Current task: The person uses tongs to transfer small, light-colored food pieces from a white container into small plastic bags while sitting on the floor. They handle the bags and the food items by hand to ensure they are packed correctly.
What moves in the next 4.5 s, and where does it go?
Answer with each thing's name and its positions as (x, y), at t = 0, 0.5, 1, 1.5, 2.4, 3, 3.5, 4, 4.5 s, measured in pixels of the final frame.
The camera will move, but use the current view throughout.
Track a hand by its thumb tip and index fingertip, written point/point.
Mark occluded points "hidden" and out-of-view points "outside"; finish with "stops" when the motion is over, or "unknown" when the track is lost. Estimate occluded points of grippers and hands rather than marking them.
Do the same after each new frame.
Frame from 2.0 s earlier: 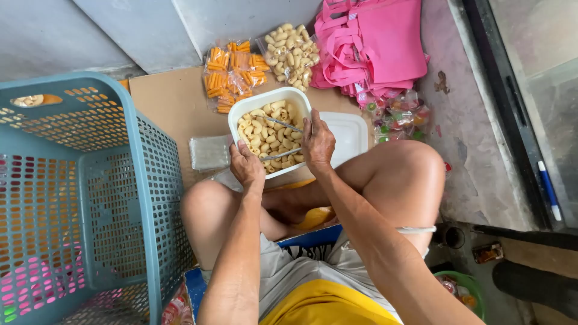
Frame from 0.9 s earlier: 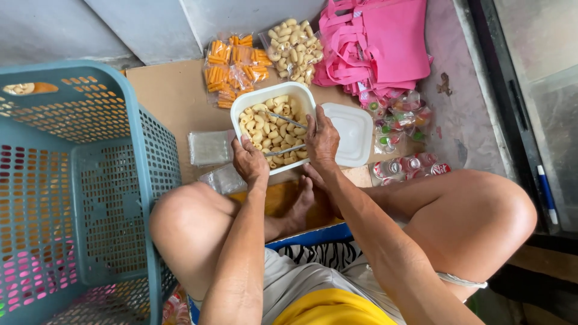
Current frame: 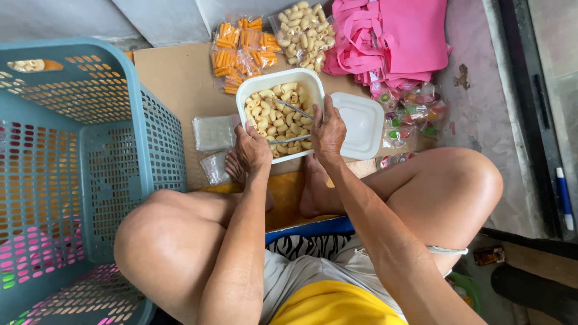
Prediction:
white food container: (281, 116) (280, 115) (280, 115) (279, 114) (278, 111) (278, 110) (284, 134) (288, 137) (288, 137)
metal tongs: (294, 125) (294, 125) (294, 125) (294, 125) (294, 125) (294, 125) (294, 125) (292, 139) (309, 142)
left hand: (248, 123)/(247, 127) (248, 122)/(248, 127) (246, 122)/(247, 128) (246, 122)/(245, 126) (246, 119)/(247, 122) (249, 129)/(242, 114) (255, 141)/(249, 132) (238, 123)/(236, 124) (220, 128)/(223, 128)
right hand: (314, 107)/(327, 95) (315, 105)/(326, 95) (314, 106)/(325, 95) (312, 104)/(325, 93) (311, 100)/(324, 89) (296, 101)/(311, 82) (300, 133)/(319, 110) (305, 161)/(301, 131) (316, 162)/(326, 134)

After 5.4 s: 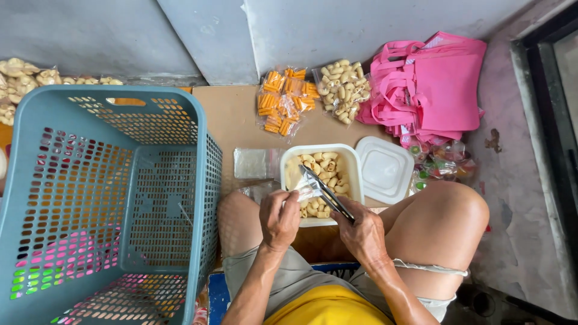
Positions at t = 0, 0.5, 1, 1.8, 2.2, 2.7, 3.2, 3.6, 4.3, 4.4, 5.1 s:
metal tongs: (328, 195) (319, 213) (323, 229) (348, 166) (339, 204) (339, 193) (334, 181) (313, 205) (309, 211) (308, 211) (297, 217)
small clear zip bag: (305, 188) (277, 190) (271, 195) (264, 196) (261, 186) (259, 190) (259, 193) (266, 187) (273, 187) (277, 192) (274, 196)
left hand: (293, 194)/(297, 193) (270, 205)/(298, 183) (280, 194)/(291, 187) (268, 187)/(271, 187) (261, 174)/(266, 174) (267, 182)/(271, 180) (268, 185)/(271, 183) (280, 181)/(281, 179) (283, 183)/(288, 181) (268, 187)/(286, 181) (260, 193)/(281, 181)
right hand: (334, 214)/(339, 197) (334, 234)/(327, 223) (328, 247)/(332, 225) (360, 177)/(362, 174) (355, 220)/(355, 205) (356, 211)/(352, 198) (357, 203)/(355, 193) (341, 216)/(335, 207) (326, 226)/(325, 206) (325, 227)/(324, 204) (321, 235)/(321, 212)

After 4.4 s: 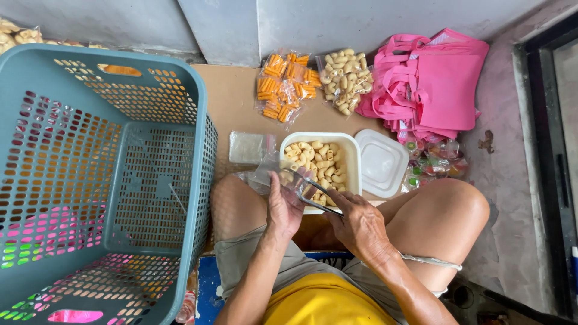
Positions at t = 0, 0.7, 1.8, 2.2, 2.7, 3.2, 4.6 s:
metal tongs: (317, 195) (307, 200) (340, 192) (311, 203) (300, 200) (319, 171) (315, 184)
small clear zip bag: (280, 176) (276, 180) (259, 178) (269, 181) (270, 179) (255, 181) (250, 181)
left hand: (270, 170)/(288, 166) (261, 176)/(282, 166) (236, 170)/(251, 164) (248, 172)/(262, 161) (263, 175)/(268, 162) (241, 173)/(247, 166) (224, 177)/(237, 166)
right hand: (327, 214)/(327, 191) (323, 221)/(324, 199) (350, 213)/(352, 192) (323, 224)/(319, 198) (318, 216)/(317, 200) (337, 183)/(330, 174) (337, 211)/(334, 194)

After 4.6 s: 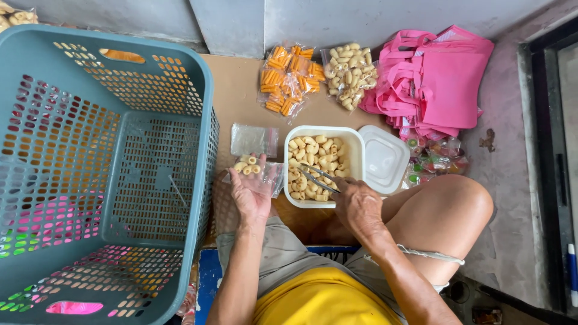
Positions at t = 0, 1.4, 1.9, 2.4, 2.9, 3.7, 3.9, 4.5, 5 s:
metal tongs: (321, 178) (319, 200) (317, 200) (307, 201) (317, 206) (316, 206) (308, 200) (318, 215) (316, 207)
small clear zip bag: (255, 173) (277, 173) (279, 175) stops
left hand: (228, 169)/(241, 158) (277, 168)/(286, 153) (277, 167)/(281, 159) (259, 166)/(276, 149) (265, 166)/(268, 155) (266, 167)/(268, 153) (267, 167)/(269, 155) (273, 170)/(279, 153) (278, 172)/(286, 158)
right hand: (343, 205)/(340, 187) (332, 218)/(331, 198) (330, 218)/(330, 199) (331, 220)/(328, 207) (330, 222)/(330, 199) (332, 223)/(332, 202) (331, 216)/(329, 196) (330, 235)/(330, 217) (322, 224)/(325, 204)

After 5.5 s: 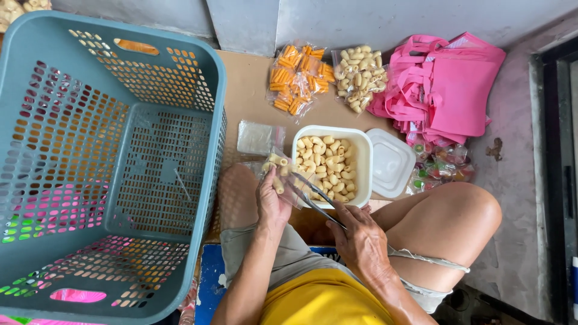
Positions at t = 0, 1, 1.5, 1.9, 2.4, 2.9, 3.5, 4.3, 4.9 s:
metal tongs: (317, 199) (321, 201) (317, 199) (316, 193) (318, 204) (353, 190) (359, 187) (320, 198) (320, 197)
small clear zip bag: (278, 174) (291, 179) (277, 173) (279, 173) (278, 176) (268, 177) (272, 177) (279, 176) (277, 175)
left hand: (273, 167)/(281, 161) (292, 175)/(295, 162) (274, 167)/(278, 162) (277, 169)/(277, 165) (275, 170)/(278, 173) (263, 171)/(260, 163) (267, 170)/(263, 166) (273, 168)/(270, 170) (273, 167)/(269, 164)
right hand: (331, 222)/(336, 201) (328, 216)/(330, 199) (332, 221)/(335, 202) (327, 218)/(334, 196) (331, 222)/(332, 203) (362, 209)/(367, 190) (376, 204)/(381, 188) (336, 217)/(337, 194) (336, 217)/(337, 199)

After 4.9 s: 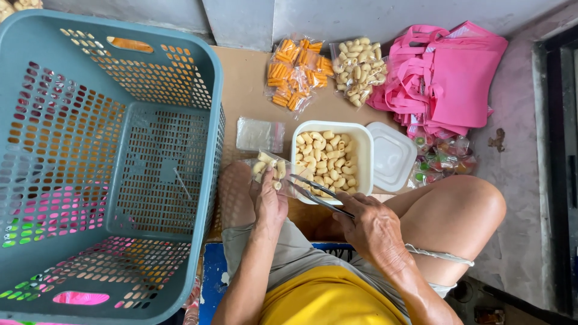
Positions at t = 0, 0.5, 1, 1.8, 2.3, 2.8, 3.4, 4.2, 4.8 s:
metal tongs: (321, 195) (326, 196) (317, 192) (320, 193) (352, 177) (334, 171) (348, 183) (323, 193) (333, 196)
small clear zip bag: (276, 173) (277, 171) (277, 171) (279, 173) (268, 173) (268, 172) (264, 170) (282, 172) (279, 170)
left hand: (272, 165)/(268, 162) (276, 163)/(270, 160) (272, 166)/(271, 164) (274, 166)/(269, 163) (261, 168)/(255, 161) (261, 166)/(257, 156) (256, 164)/(253, 155) (274, 167)/(272, 159) (280, 167)/(268, 156)
right hand: (337, 214)/(337, 196) (331, 211)/(336, 196) (328, 217)/(336, 196) (337, 215)/(339, 197) (367, 195)/(367, 184) (345, 189)/(348, 179) (359, 199)/(364, 187) (345, 213)/(343, 199) (343, 215)/(346, 198)

